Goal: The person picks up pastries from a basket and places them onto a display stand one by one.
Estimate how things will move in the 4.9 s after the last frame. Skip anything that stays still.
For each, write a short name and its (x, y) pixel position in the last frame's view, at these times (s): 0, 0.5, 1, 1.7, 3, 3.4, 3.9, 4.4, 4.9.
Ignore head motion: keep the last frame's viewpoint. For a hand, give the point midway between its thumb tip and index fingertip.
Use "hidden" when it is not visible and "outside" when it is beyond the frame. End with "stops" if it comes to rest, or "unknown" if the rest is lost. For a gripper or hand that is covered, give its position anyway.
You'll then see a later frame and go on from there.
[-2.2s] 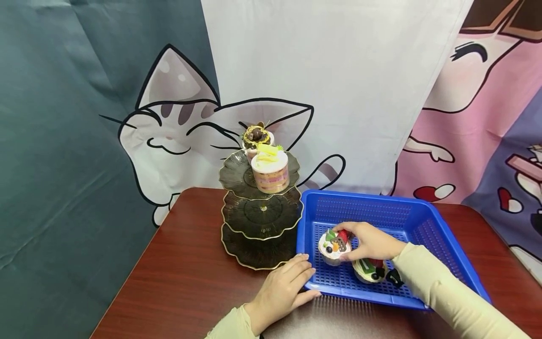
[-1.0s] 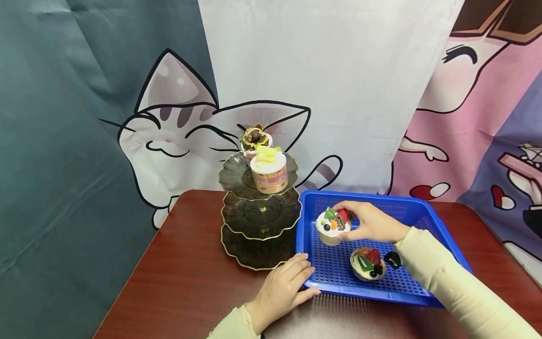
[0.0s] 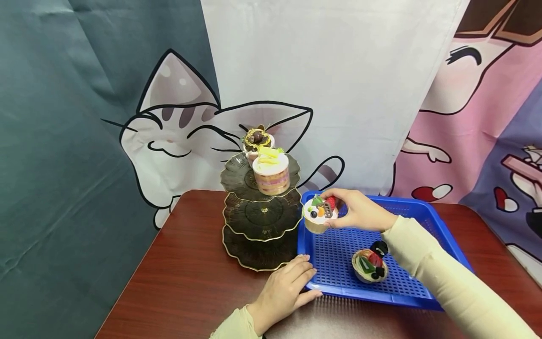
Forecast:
pink-frosted fruit cupcake: (319, 214) (304, 210) (290, 211) (264, 216) (258, 218) stops
right hand: (322, 213) (306, 210) (293, 210) (267, 215) (261, 215) (262, 214) (263, 213) (266, 216) (276, 214)

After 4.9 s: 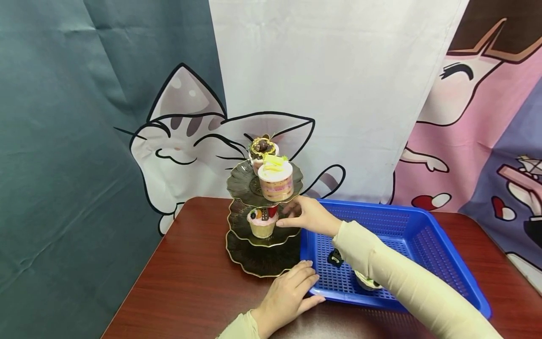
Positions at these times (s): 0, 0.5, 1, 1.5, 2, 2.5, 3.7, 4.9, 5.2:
cream cupcake with green leaves and strawberry: (367, 280) (367, 280) (367, 280) (367, 280) (367, 280) (367, 280) (367, 280) (370, 265) (372, 264)
right hand: (280, 219) (294, 216) (311, 226) (329, 236) (346, 246) (359, 253) (374, 262) (372, 271) (372, 271)

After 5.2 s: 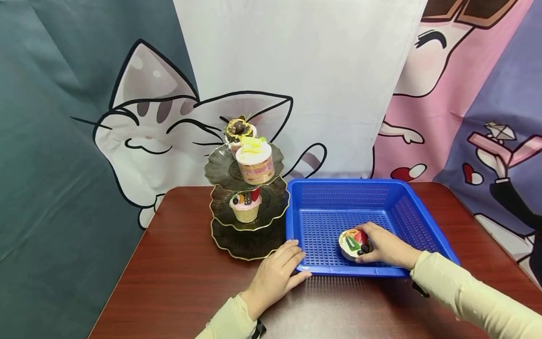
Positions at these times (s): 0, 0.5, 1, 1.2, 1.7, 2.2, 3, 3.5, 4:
cream cupcake with green leaves and strawberry: (355, 244) (355, 244) (355, 241) (356, 240) (356, 240) (358, 240) (352, 231) (342, 220) (329, 210)
right hand: (355, 246) (356, 247) (357, 243) (358, 241) (358, 241) (360, 241) (355, 234) (344, 222) (332, 213)

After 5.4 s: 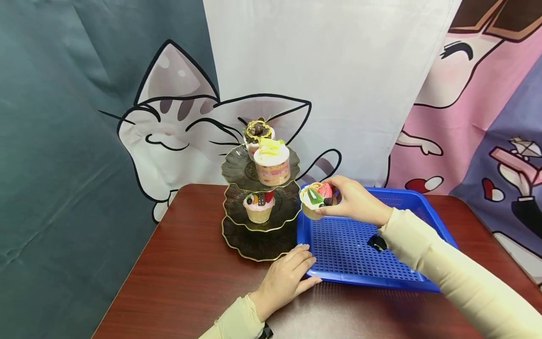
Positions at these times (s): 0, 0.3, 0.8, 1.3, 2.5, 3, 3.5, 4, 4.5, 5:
cream cupcake with green leaves and strawberry: (317, 200) (312, 196) (301, 192) (293, 192) (287, 196) stops
right hand: (319, 201) (314, 197) (301, 192) (292, 193) (280, 192) (282, 192) (287, 195) (293, 188) (304, 186) (323, 194)

